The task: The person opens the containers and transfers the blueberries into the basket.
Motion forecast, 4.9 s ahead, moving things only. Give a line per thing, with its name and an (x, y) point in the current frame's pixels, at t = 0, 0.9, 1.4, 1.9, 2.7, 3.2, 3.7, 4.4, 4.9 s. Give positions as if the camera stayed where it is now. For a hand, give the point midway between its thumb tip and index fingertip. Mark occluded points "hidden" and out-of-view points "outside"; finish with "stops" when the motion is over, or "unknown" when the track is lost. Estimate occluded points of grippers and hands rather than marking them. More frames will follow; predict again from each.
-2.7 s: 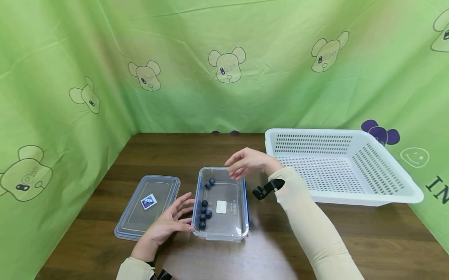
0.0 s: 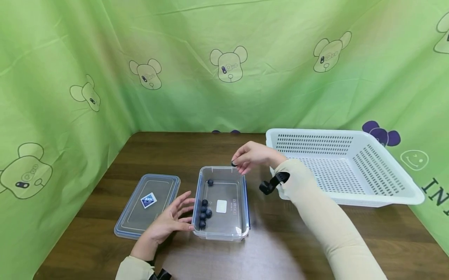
blueberry: (234, 164) (285, 154) (298, 172) stops
right hand: (245, 164) (296, 154) (308, 172) (307, 174) (299, 148) (264, 153) (229, 176) (218, 190) (219, 191)

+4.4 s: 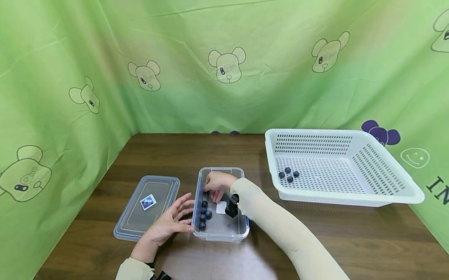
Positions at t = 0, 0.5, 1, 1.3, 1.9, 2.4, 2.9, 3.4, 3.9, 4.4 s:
blueberry: (208, 188) (207, 191) (213, 178) (229, 166) (267, 153) (292, 157) (304, 171) (303, 176) stops
right hand: (218, 191) (218, 192) (225, 178) (240, 166) (279, 153) (304, 158) (315, 171) (314, 176) (314, 172) (305, 152)

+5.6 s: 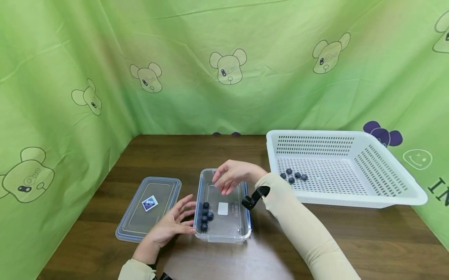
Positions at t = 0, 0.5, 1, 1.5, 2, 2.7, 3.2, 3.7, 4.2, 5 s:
blueberry: (206, 205) (206, 205) (207, 206) (208, 206) (224, 181) (270, 157) (299, 153) (313, 167) (312, 177) (312, 177)
right hand: (227, 185) (219, 202) (217, 206) (219, 203) (236, 182) (283, 157) (310, 153) (324, 167) (322, 177) (319, 165)

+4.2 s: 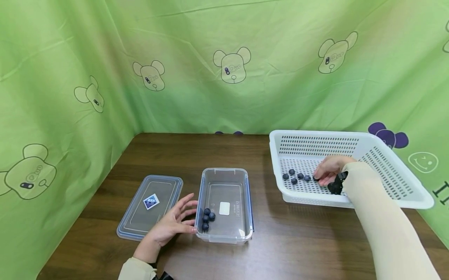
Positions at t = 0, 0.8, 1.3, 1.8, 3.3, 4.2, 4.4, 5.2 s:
blueberry: (207, 212) (207, 212) (207, 212) (207, 212) (208, 213) (215, 195) (223, 186) (275, 160)
right hand: (325, 178) (323, 166) (307, 153) (260, 171) (219, 210) (226, 194) (234, 186) (287, 159)

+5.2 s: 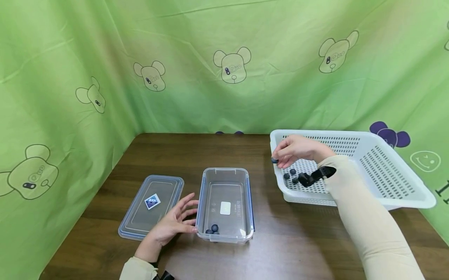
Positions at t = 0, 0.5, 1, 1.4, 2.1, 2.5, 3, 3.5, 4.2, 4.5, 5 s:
blueberry: (274, 160) (309, 157) (323, 169) (323, 177) stops
right hand: (287, 159) (320, 156) (333, 169) (333, 177) (328, 166) (313, 153) (278, 154) (239, 189) (223, 225) (223, 230) (225, 225)

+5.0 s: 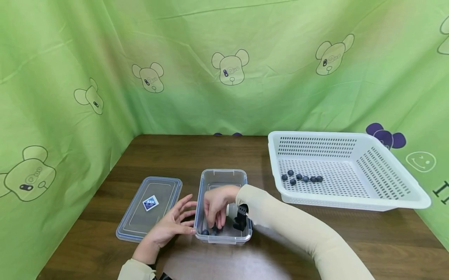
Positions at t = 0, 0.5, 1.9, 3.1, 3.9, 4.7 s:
blueberry: (214, 229) (226, 191) (315, 160) (325, 177) hidden (325, 177)
right hand: (223, 226) (238, 191) (326, 160) (337, 177) (311, 152) (247, 193)

